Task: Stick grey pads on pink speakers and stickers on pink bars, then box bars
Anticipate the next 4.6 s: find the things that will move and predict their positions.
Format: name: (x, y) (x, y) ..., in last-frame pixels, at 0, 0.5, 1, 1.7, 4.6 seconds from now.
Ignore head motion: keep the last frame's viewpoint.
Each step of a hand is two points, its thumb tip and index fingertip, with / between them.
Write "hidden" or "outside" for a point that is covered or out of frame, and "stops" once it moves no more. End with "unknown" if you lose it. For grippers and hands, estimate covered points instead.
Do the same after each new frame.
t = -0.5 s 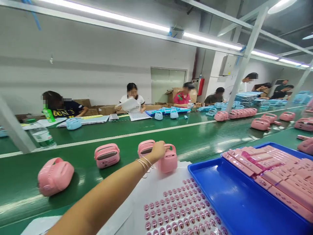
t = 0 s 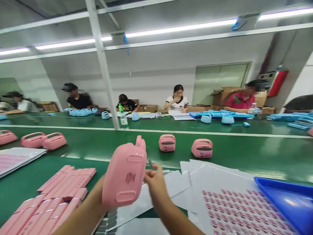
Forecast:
pink speaker: (203, 173) (173, 190) (124, 217) (124, 218) (109, 211)
grey oval pad: hidden (120, 205) (121, 206) (119, 206) (109, 190)
grey oval pad: (151, 163) (139, 173) (140, 174) (140, 177) (103, 226)
right hand: (140, 170)/(150, 166) (124, 195)/(141, 177) (127, 195)/(142, 179) (127, 195)/(141, 182) (109, 216)/(123, 211)

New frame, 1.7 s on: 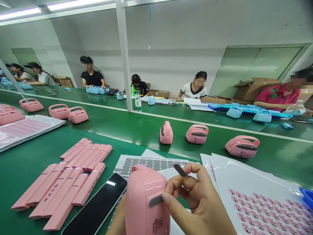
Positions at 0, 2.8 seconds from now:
pink speaker: (147, 202) (131, 193)
grey oval pad: (156, 200) (132, 172)
grey oval pad: (179, 170) (134, 216)
left hand: (152, 177)/(158, 174) (142, 191)/(144, 188)
right hand: (166, 189)/(180, 175) (141, 207)/(153, 202)

